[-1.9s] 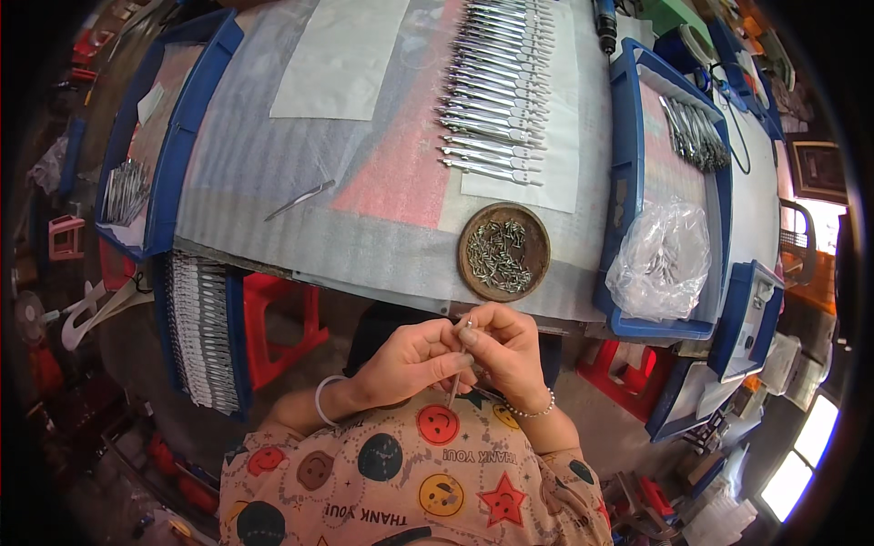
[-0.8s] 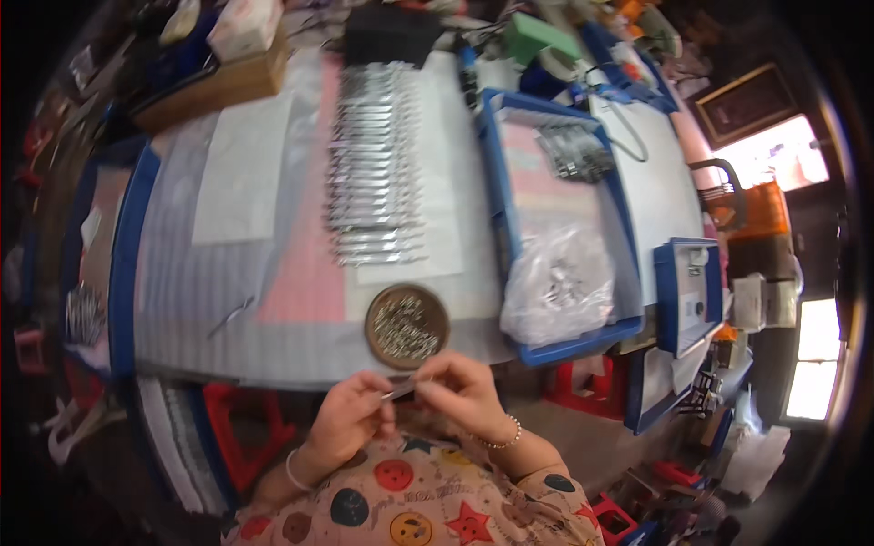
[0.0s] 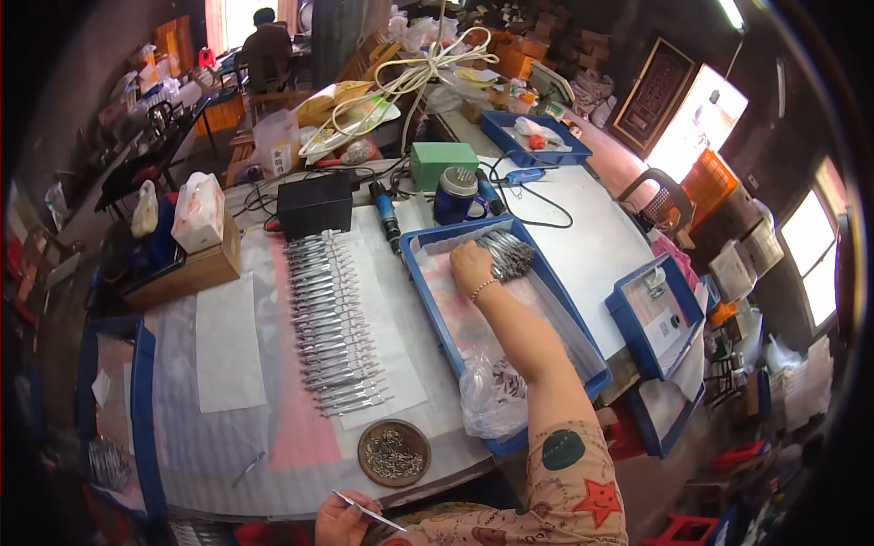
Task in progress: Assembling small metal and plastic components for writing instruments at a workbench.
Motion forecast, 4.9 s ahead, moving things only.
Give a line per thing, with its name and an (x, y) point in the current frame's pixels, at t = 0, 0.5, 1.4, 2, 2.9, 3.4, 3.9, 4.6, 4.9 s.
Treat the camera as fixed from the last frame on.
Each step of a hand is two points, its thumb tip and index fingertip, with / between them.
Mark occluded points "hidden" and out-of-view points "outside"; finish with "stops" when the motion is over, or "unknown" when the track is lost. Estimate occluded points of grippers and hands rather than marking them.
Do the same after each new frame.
silver metal compass leg: (369, 512) (373, 515) (391, 502) (397, 503) (403, 524) (408, 506) (409, 506) (434, 515) (429, 518)
second silver metal compass leg: hidden hidden (400, 501) (403, 498) (407, 524) (412, 505) (412, 506) (438, 516) (433, 518)
left hand: (358, 508)/(364, 501) (364, 508)/(372, 501) (391, 508)/(396, 499) (401, 512)/(398, 502) (404, 506)/(405, 506) (402, 487)/(406, 488) (393, 477)/(414, 487) (422, 499)/(450, 509) (421, 501)/(446, 512)
right hand: (461, 260)/(462, 260) (484, 246)/(488, 245) (405, 501)/(400, 497) (401, 503)/(398, 496) (401, 488)/(410, 491) (401, 468)/(411, 472) (410, 470)/(419, 478) (518, 376)/(515, 367) (509, 370)/(510, 363)

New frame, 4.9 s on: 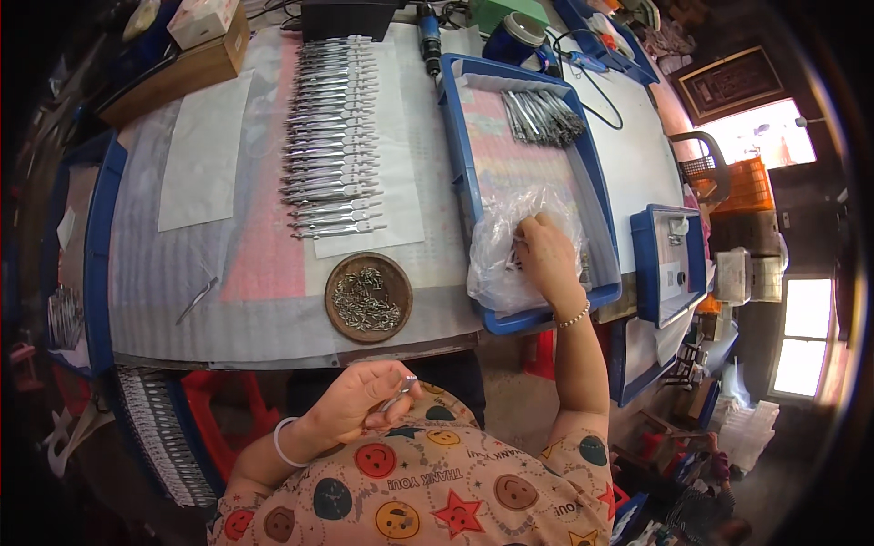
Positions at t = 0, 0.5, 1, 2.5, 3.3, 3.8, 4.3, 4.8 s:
silver metal compass leg: (396, 396) (405, 372) (382, 383) (378, 396) (368, 398) (343, 389) (339, 385) (346, 383)
second silver metal compass leg: (400, 397) (409, 372) hidden (380, 397) (371, 398) (346, 390) (342, 386) (349, 383)
white plastic compass head: hidden (480, 327) (405, 372) (390, 363) (377, 359) (352, 349) (345, 353) (354, 352)
left hand: (393, 371)/(417, 392) (402, 375)/(410, 370) (395, 387)/(385, 366) (380, 352)/(405, 371) (371, 351)/(389, 368) (337, 349)/(361, 363) (338, 349)/(351, 367) (340, 348)/(359, 363)
right hand: (524, 241)/(527, 233) (485, 328)/(488, 311) (409, 384)/(416, 359) (393, 281)/(383, 293) (373, 277)/(364, 289) (381, 310)/(374, 289) (379, 306)/(382, 297) (375, 301)/(375, 289)

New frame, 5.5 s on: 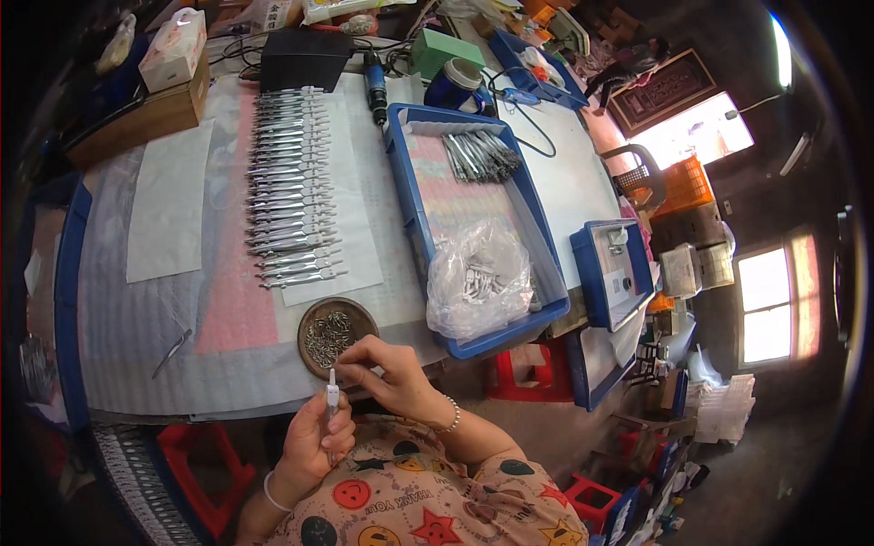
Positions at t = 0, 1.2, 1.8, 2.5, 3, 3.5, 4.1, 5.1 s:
silver metal compass leg: (329, 423) hidden hidden hidden hidden (313, 403) hidden hidden
white plastic compass head: (332, 392) (309, 371) (322, 349) hidden hidden (313, 377) (318, 352) (334, 376)
left hand: (320, 391)/(338, 403) (295, 376)/(319, 386) (334, 380)/(333, 357) (338, 372)/(349, 368) (349, 389)/(358, 374) (298, 376)/(317, 391) (345, 404)/(332, 361) (321, 375)/(343, 385)
right hand: (346, 369)/(346, 359) (352, 392)/(361, 387) (341, 393)/(352, 390) (340, 391)/(351, 387) (340, 395)/(350, 390) (355, 395)/(356, 389) (336, 393)/(344, 388) (374, 397)/(381, 388)

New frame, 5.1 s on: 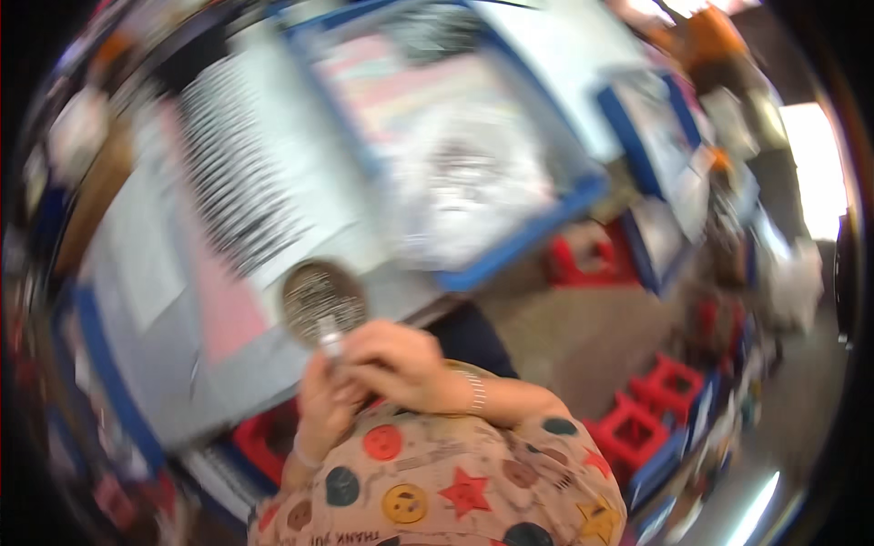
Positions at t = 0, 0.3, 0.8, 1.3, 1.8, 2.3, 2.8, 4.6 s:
silver metal compass leg: hidden (337, 384) (336, 384) (339, 386) (333, 391) (327, 396) (321, 400) (319, 390)
second silver metal compass leg: hidden (339, 383) hidden hidden hidden hidden (323, 400) (321, 390)
white plastic compass head: (332, 343) (332, 351) (331, 359) (339, 369) (347, 374) (347, 383) (315, 375) (312, 363)
left hand: (320, 346)/(342, 350) (317, 354)/(344, 360) (320, 364)/(343, 366) (327, 378)/(350, 376) (334, 384)/(358, 370) (337, 388)/(355, 380) (305, 383)/(331, 387) (301, 370)/(322, 372)
right hand: (353, 369)/(354, 359) (347, 374)/(345, 366) (339, 373)/(336, 365) (345, 379)/(343, 369) (345, 388)/(337, 375) (338, 390)/(333, 385) (349, 322)/(332, 302) (320, 378)/(309, 371)

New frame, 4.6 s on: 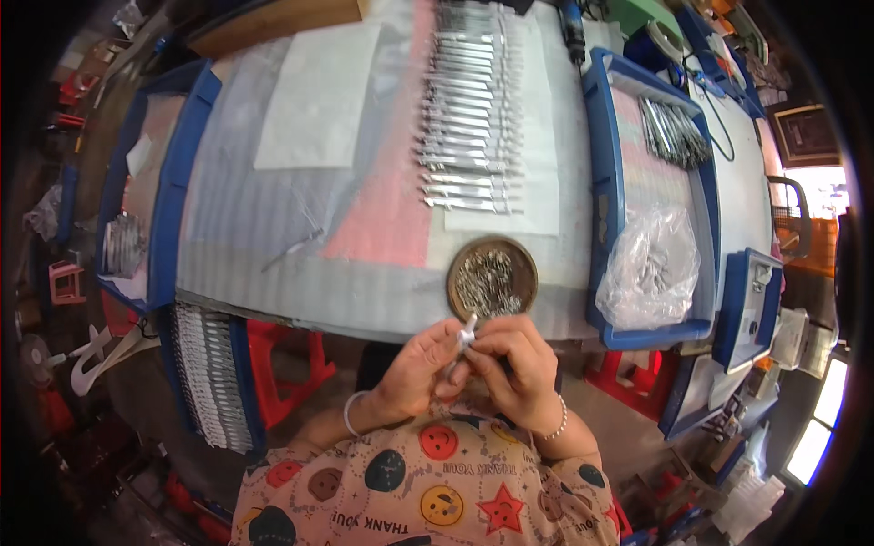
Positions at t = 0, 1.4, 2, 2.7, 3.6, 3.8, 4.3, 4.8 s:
silver metal compass leg: (455, 360) (466, 397) (467, 391) (468, 386) (438, 370) (431, 376) (429, 377) (420, 375)
second silver metal compass leg: (457, 362) (469, 398) (470, 393) (471, 388) (442, 372) (434, 378) (432, 379) (423, 378)
white plastic compass head: (467, 334) (488, 371) (487, 368) (487, 364) (464, 332) hidden hidden hidden
left hand: (453, 334)/(467, 346) (476, 366)/(494, 381) (491, 372)/(498, 386) (479, 340)/(501, 374) (441, 308)/(483, 325) (428, 304)/(476, 322) (432, 303)/(483, 324) (433, 309)/(481, 341)
right hand: (478, 354)/(484, 345) (525, 338)/(510, 333) (532, 299)/(517, 323) (531, 278)/(517, 300) (487, 343)/(471, 324) (475, 353)/(450, 330) (471, 362)/(451, 343) (465, 366)/(444, 342)

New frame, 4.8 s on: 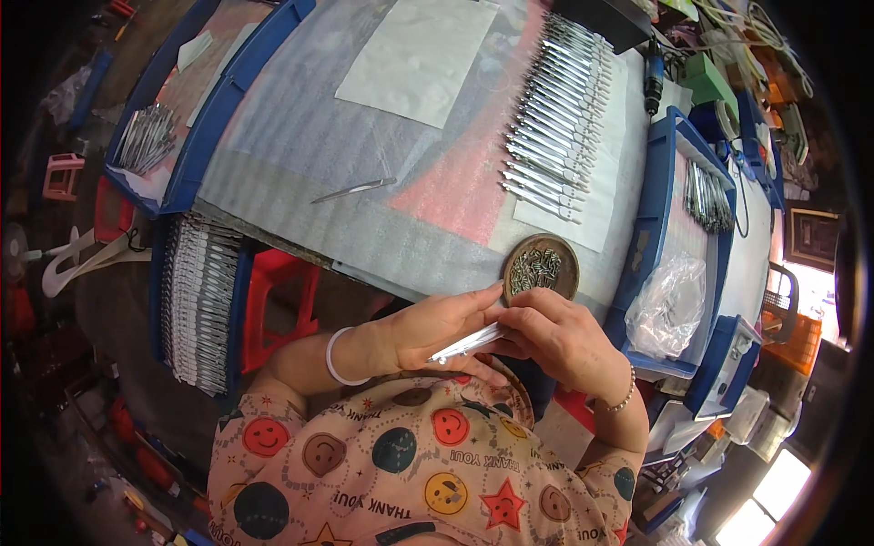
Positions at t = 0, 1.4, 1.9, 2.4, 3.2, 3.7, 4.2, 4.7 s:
silver metal compass leg: (466, 344) (513, 288) (502, 286) (500, 282) (500, 275) (529, 318) (525, 331) (518, 356)
second silver metal compass leg: (468, 348) (515, 288) (505, 286) (501, 282) (501, 275) (533, 319) (529, 331) (521, 356)
white plastic compass head: hidden (528, 345) (523, 326) (509, 337) hidden hidden hidden hidden
left hand: (493, 283)/(529, 324) (512, 301)/(531, 294) (501, 292)/(522, 282) (497, 292)/(519, 289) (498, 291)/(524, 284) (521, 326)/(534, 334) (515, 331)/(532, 320) (521, 367)/(533, 352)
right hand: (514, 343)/(506, 315) (526, 334)/(527, 319) (517, 328)/(524, 304) (508, 332)/(513, 314) (495, 327)/(506, 301) (555, 310)/(547, 314) (557, 312)/(548, 323) (564, 336)/(537, 353)

